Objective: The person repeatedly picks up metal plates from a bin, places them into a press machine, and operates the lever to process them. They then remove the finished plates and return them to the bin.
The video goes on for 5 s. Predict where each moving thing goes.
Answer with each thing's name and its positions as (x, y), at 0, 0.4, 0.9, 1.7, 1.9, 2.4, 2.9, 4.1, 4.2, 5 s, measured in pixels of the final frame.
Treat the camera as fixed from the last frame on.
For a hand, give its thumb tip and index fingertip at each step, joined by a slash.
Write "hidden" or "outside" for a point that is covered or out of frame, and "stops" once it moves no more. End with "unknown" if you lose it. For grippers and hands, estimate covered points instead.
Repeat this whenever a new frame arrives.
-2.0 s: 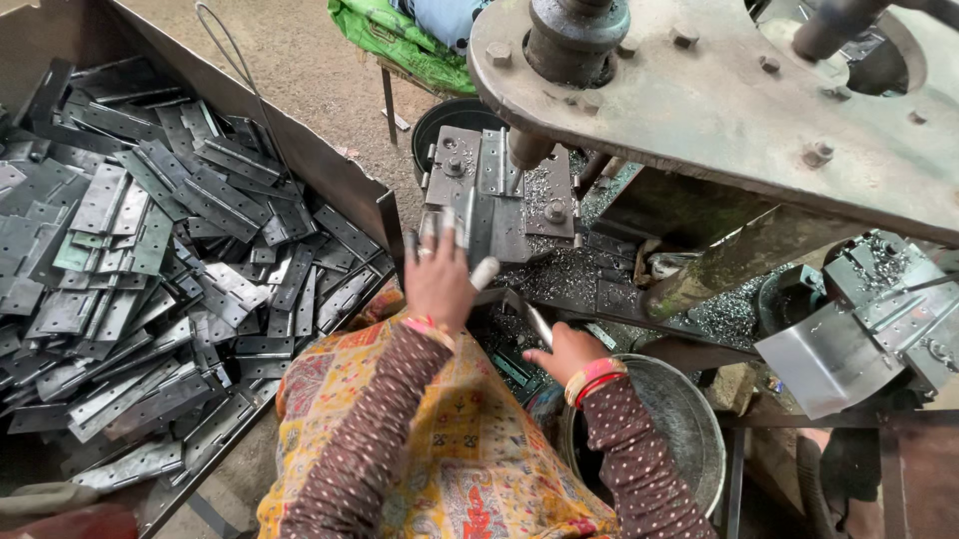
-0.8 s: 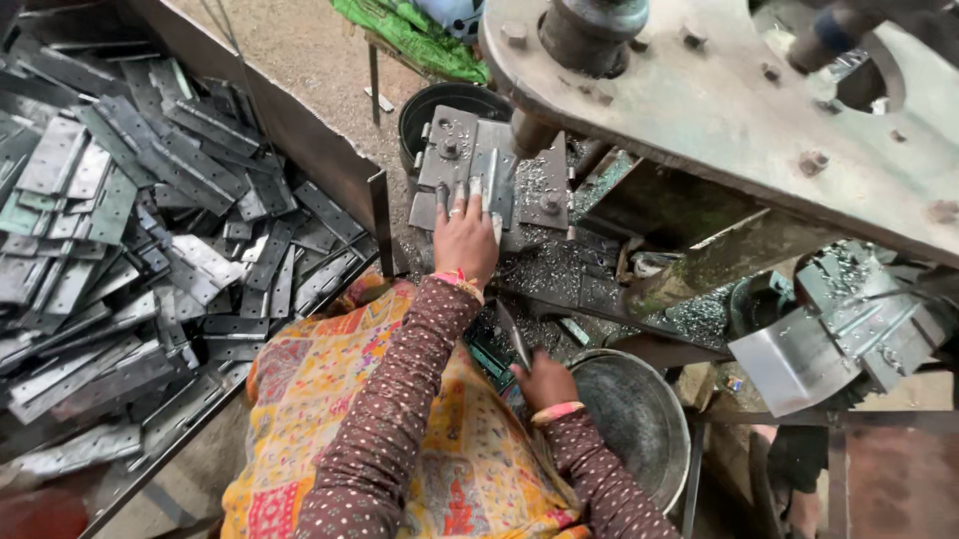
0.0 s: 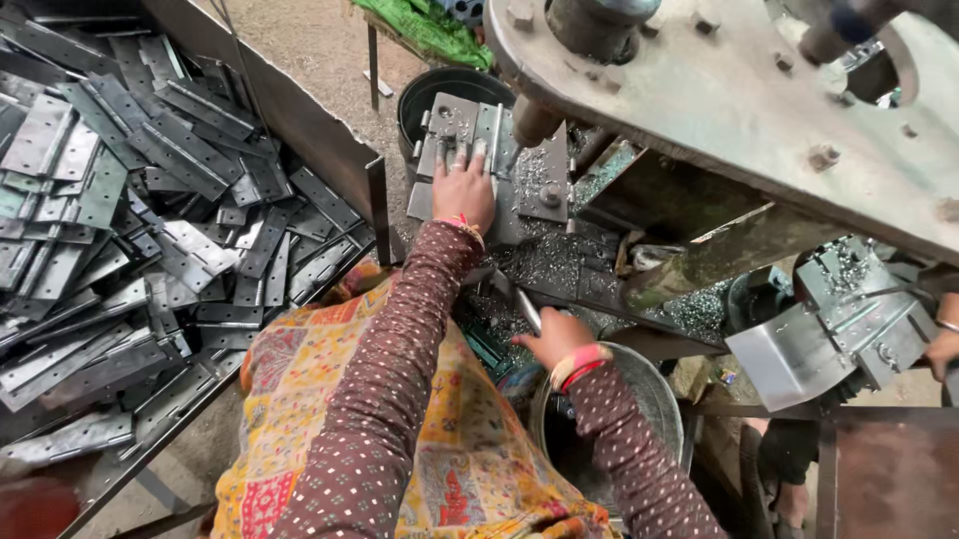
steel hinge plate: (491, 142) (487, 141) (497, 248) (484, 205) (484, 189) (485, 170) (489, 148) (483, 140) stops
left hand: (485, 181)/(482, 177) (479, 185)/(478, 181) (488, 267)/(491, 253) (484, 246)/(477, 232) (478, 239)/(473, 225) (482, 214)/(474, 204) (488, 201)/(482, 198) (205, 224)/(178, 190) (129, 203)/(95, 173) (99, 233)/(101, 219)
right hand: (518, 344)/(547, 335) (508, 346)/(538, 342) (533, 295)/(566, 278) (525, 302)/(554, 286) (504, 348)/(535, 315) (512, 336)/(539, 323) (515, 335)/(542, 324) (516, 339)/(542, 340) stops

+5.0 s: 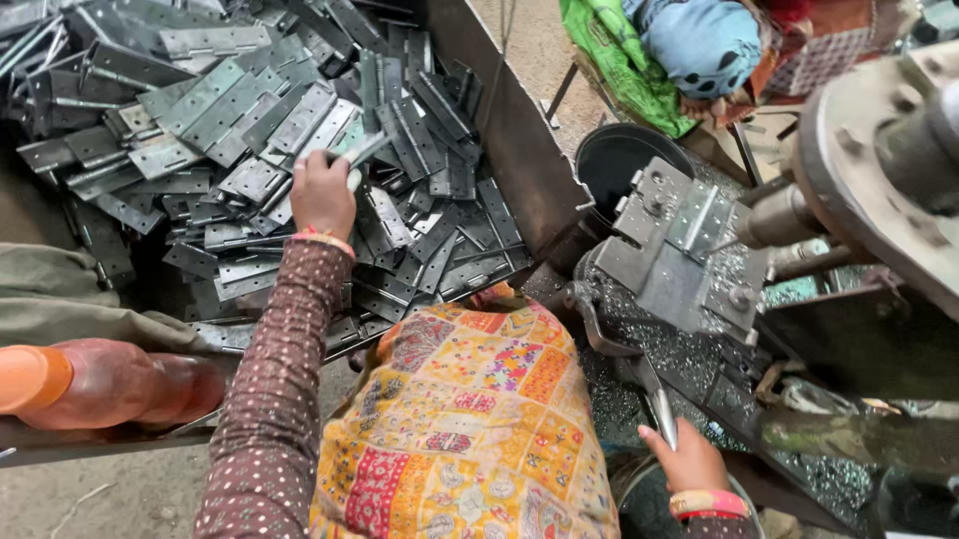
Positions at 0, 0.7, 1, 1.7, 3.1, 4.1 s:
metal press lever handle: (659, 406) (652, 404) (649, 408) (628, 420) (629, 427) (663, 423)
steel hinge plate: (349, 154) (650, 275) (678, 317) (694, 294) (704, 238) (654, 290)
left hand: (340, 180)/(346, 169) (625, 317)/(627, 299) (665, 349)/(650, 317) (651, 333)/(650, 317) (671, 276)/(661, 273) (693, 309)/(690, 304)
right hand: (642, 427)/(660, 437) (632, 426)/(664, 434) (628, 433)/(663, 438) (611, 453)/(637, 458) (615, 447)/(639, 455) (690, 414)/(726, 414)

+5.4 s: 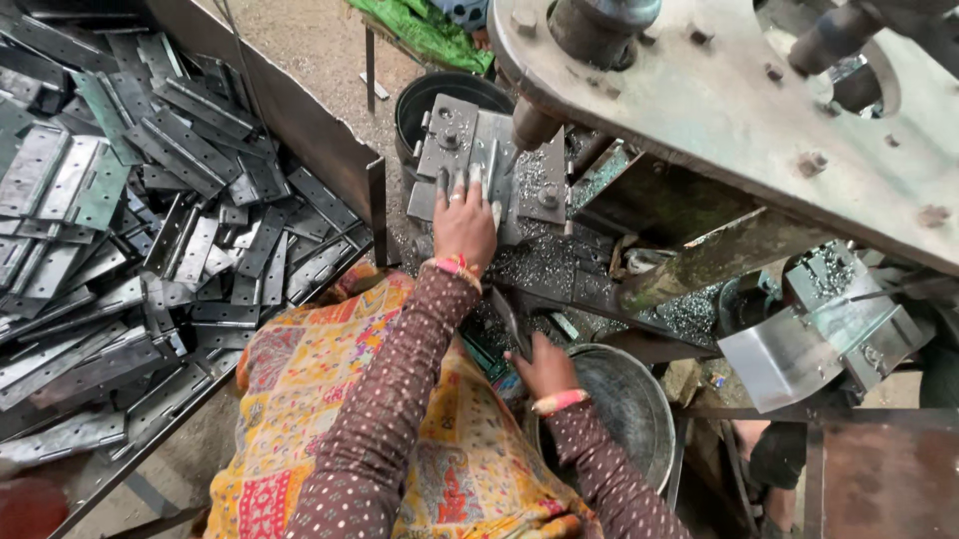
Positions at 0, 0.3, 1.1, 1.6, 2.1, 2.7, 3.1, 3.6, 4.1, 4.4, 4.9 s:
metal press lever handle: (515, 332) (514, 312) (509, 328) (517, 322) (534, 300) (537, 307) (524, 310) (522, 314) (515, 334) (526, 318) (526, 312)
steel hinge plate: (491, 175) (486, 169) (493, 152) (493, 131) (491, 137) (491, 137) (491, 137) (491, 137) (501, 129) (504, 112) hidden
steel hinge plate: hidden hidden hidden hidden hidden (103, 150) (293, 153) (491, 225) (494, 195) (495, 176) (497, 155)
left hand: (485, 211)/(480, 201) (483, 216)/(479, 204) (490, 212)/(485, 203) (485, 184)/(483, 184) (343, 195)/(337, 184) (120, 163)/(101, 144) (251, 152)/(247, 124) (486, 263)/(476, 241) (487, 244)/(481, 230) (493, 219)/(483, 212) (493, 204)/(487, 206)
right hand: (506, 358)/(532, 348) (511, 343)/(533, 329) (504, 351)/(525, 340) (505, 347)/(532, 340) (527, 323)/(552, 326) (527, 330)/(548, 331) (512, 331)/(538, 328) (509, 346)/(541, 328) (505, 362)/(530, 350) (515, 347)/(542, 337) (518, 347)/(545, 335)

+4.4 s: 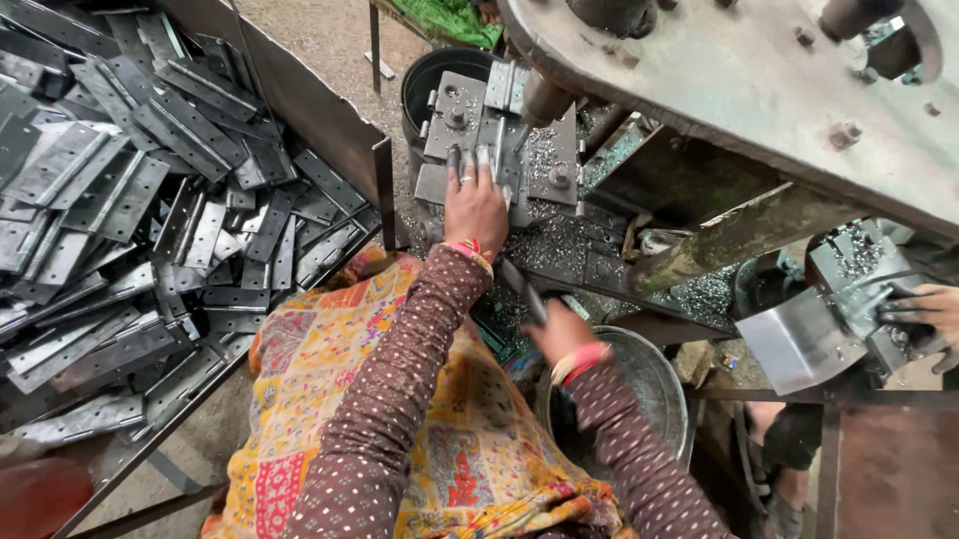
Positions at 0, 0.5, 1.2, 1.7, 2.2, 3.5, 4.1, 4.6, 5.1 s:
metal press lever handle: (532, 301) (532, 295) (516, 326) (543, 297) (534, 298) (519, 312) (522, 322) (523, 312) (542, 296)
steel hinge plate: (499, 154) (502, 132) (501, 126) (500, 228) (470, 176) (501, 153) (502, 142) (494, 101) (502, 119)
left hand: (497, 199)/(487, 192) (497, 184)/(491, 185) (490, 168)/(487, 168) (495, 268)/(496, 244) (496, 208)/(492, 179) (491, 206)/(486, 195) (496, 201)/(493, 196) (482, 171)/(479, 167) (110, 182)/(78, 155)
right hand: (520, 330)/(548, 320) (523, 330)/(551, 318) (506, 350)/(529, 346) (551, 273)/(579, 259) (545, 278)/(577, 264) (511, 344)/(534, 333) (513, 345)/(540, 332) (512, 338)/(535, 328) (534, 321)/(557, 322)

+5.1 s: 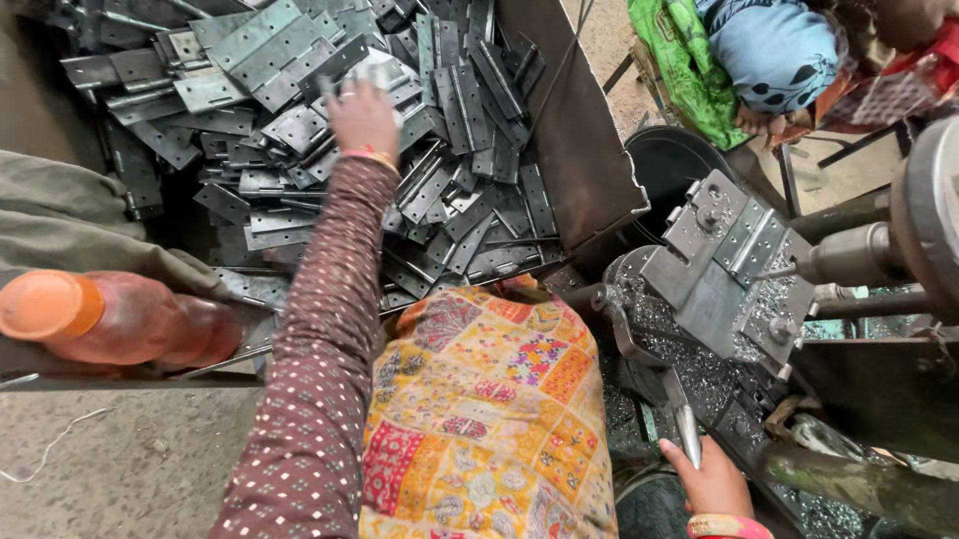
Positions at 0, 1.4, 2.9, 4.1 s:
metal press lever handle: (683, 422) (633, 419) (652, 413) (696, 437)
steel hinge plate: (369, 84) (709, 295) (737, 238) (691, 281)
left hand: (388, 115)/(379, 82) (690, 332)/(689, 319) (712, 280)/(703, 274) (698, 321)/(709, 296)
right hand: (664, 442)/(682, 455) (615, 444)/(638, 449) (625, 433)/(656, 443) (723, 432)/(756, 431)

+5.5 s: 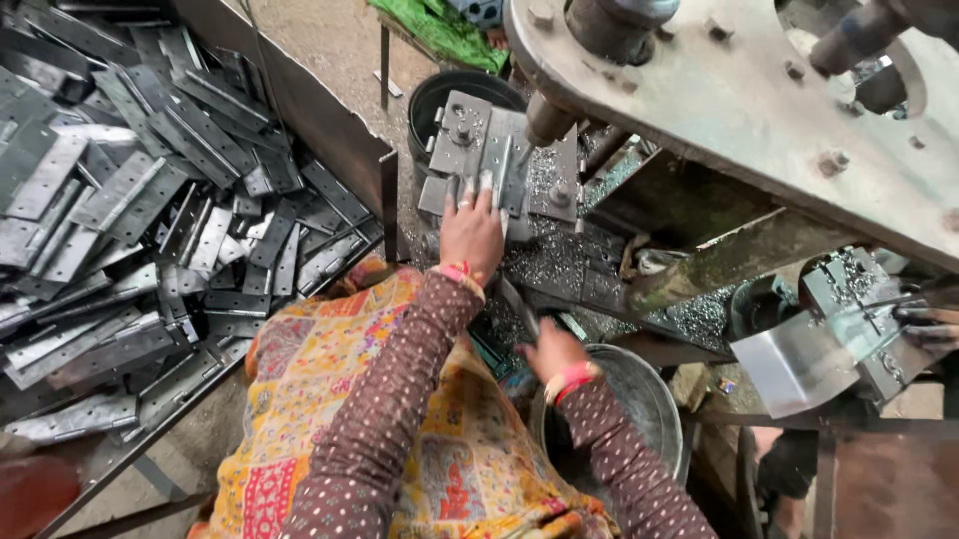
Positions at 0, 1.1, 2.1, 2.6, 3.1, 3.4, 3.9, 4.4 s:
metal press lever handle: (526, 317) (528, 312) (539, 315) (528, 310) (526, 318) (515, 341) (524, 324) (527, 322)
steel hinge plate: (502, 172) (508, 151) (499, 142) (499, 142) (499, 142) (509, 134) (507, 115) hidden
steel hinge plate: hidden hidden (83, 164) (258, 139) (493, 223) (502, 199) (500, 175) (503, 160)
left hand: (497, 217)/(493, 204) (498, 205)/(494, 197) (142, 194)/(126, 164) (270, 173)/(227, 141) (513, 255)/(486, 235) (504, 229)/(492, 214) (506, 208)/(489, 199) (500, 207)/(494, 201)
right hand: (522, 347)/(544, 334) (523, 345)/(548, 334) (528, 338)/(552, 342) (520, 335)/(547, 333) (516, 345)/(545, 336) (511, 365)/(536, 357) (517, 352)/(543, 347) (517, 353)/(544, 343)

